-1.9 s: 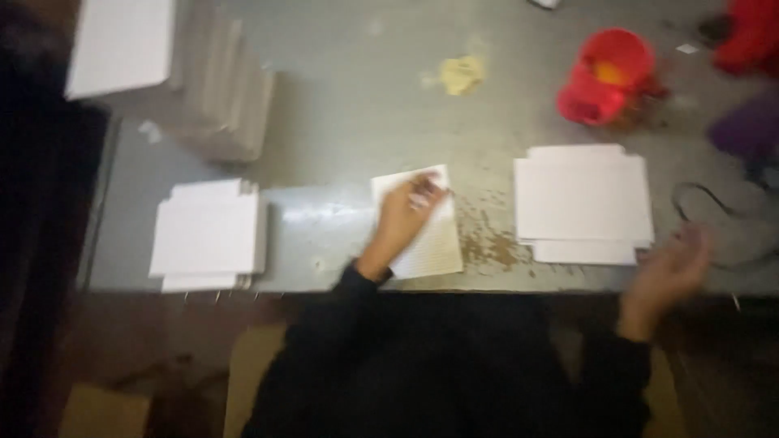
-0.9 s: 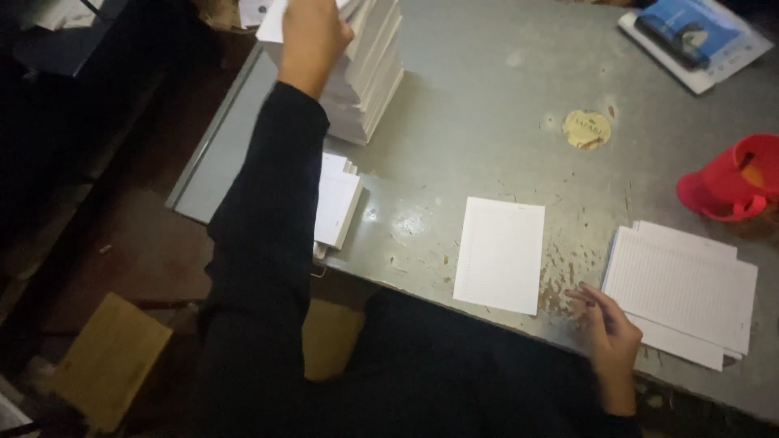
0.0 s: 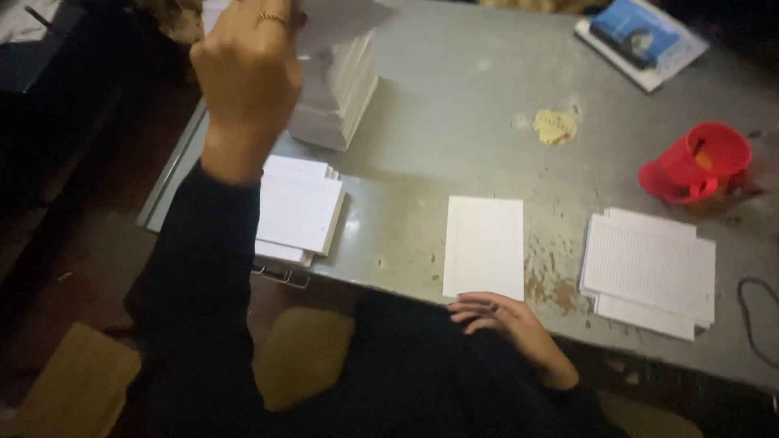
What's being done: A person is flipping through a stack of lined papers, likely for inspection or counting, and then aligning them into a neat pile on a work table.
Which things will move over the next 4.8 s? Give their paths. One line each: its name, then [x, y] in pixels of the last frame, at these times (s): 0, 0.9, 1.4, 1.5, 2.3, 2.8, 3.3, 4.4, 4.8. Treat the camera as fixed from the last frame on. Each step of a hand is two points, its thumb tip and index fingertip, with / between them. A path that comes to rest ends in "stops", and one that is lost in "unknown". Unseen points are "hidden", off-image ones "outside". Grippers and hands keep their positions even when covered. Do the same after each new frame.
stack of lined paper: [298, 18] [492, 263] [492, 276] [493, 286] [470, 291] [514, 243] [523, 255] [512, 252] [510, 250]
thin set of lined sheets: [484, 247] [484, 247] [484, 247] [484, 247] [445, 232] [499, 210] hidden hidden hidden
left hand: [270, 20]/[281, 12] [489, 305]/[484, 280] [465, 295]/[450, 264] [458, 305]/[452, 280] [447, 299]/[434, 286] [471, 249]/[473, 244] [503, 263]/[497, 212] [466, 254]/[473, 236] [467, 254]/[476, 240]
right hand: [492, 306]/[459, 299] [511, 274]/[523, 247] [513, 287]/[533, 256] [513, 297]/[535, 267] [490, 286]/[510, 267] [539, 259]/[544, 248] [532, 268]/[561, 228] [532, 272]/[552, 248] [523, 276]/[545, 254]

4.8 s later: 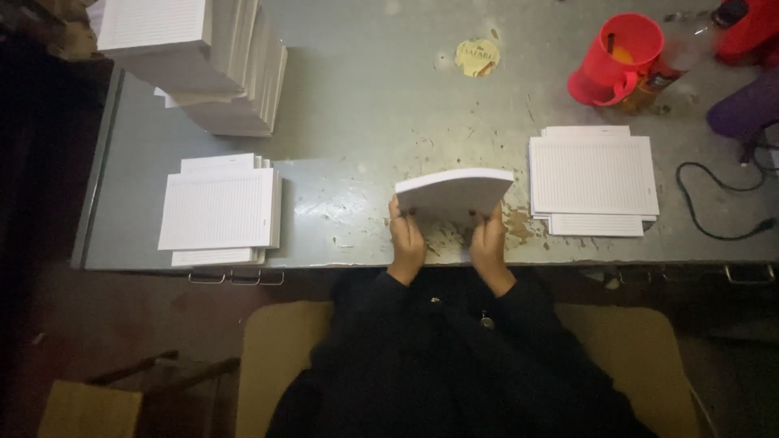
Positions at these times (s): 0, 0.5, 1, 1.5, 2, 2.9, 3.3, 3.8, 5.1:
stack of lined paper: [453, 196] [444, 181] [441, 196] [438, 201] [439, 197] [428, 195] stops
left hand: [410, 211]/[415, 194] [419, 194]/[415, 193] [431, 196]/[435, 188] [431, 199]/[442, 203] [409, 192]/[426, 198] [450, 212]/[438, 203] stops
right hand: [475, 219]/[491, 191] [471, 207]/[478, 187] [468, 219]/[470, 193] [470, 204]/[470, 196] [446, 225]/[479, 182] [444, 228]/[462, 189] [445, 224]/[464, 191] stops

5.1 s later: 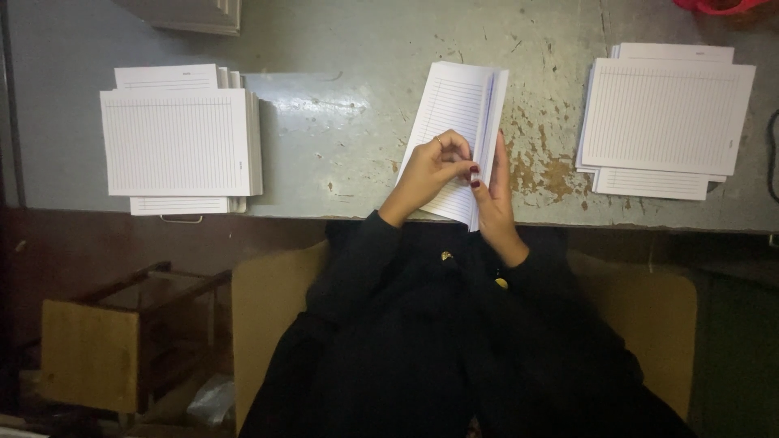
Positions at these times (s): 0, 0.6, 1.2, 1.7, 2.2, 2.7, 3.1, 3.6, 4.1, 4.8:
left hand: [475, 164]/[468, 155] [477, 164]/[475, 156] [475, 165]/[469, 147] [475, 167]/[470, 152] [468, 158]/[464, 127] [480, 166]/[477, 156] [478, 165]/[477, 153] [475, 165]/[475, 142] [475, 165]/[475, 142] [468, 155]/[455, 100]

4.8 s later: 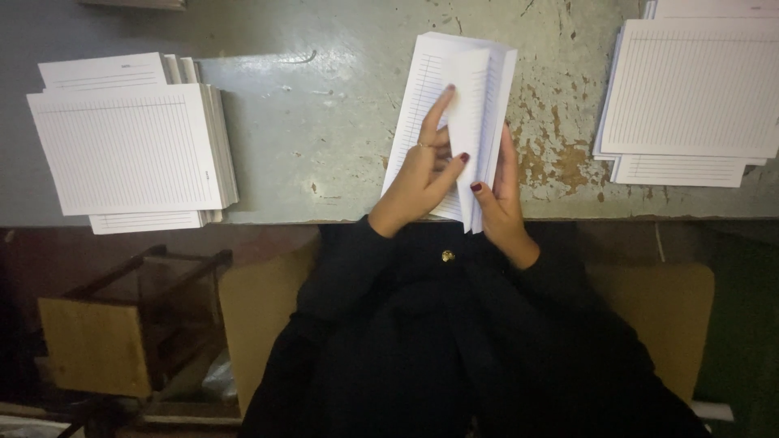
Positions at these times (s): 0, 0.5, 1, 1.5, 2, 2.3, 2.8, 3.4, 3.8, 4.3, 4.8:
left hand: [469, 155]/[453, 90] [484, 168]/[479, 158] [482, 169]/[479, 157] [476, 167]/[481, 151] [486, 169]/[480, 159] [482, 167]/[480, 158] [477, 165]/[474, 127] [481, 165]/[478, 154] [482, 165]/[480, 154] [475, 160]/[477, 129] [484, 168]/[480, 156]

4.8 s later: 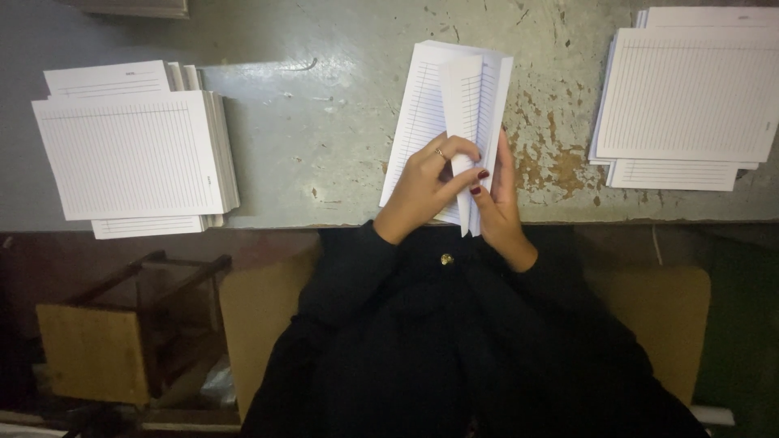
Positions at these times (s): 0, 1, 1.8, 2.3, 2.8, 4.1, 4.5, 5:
left hand: [481, 173]/[478, 161] [478, 172]/[480, 157] [479, 169]/[479, 155] [480, 169]/[479, 154] [458, 164]/[477, 163] [481, 170]/[479, 164] stops

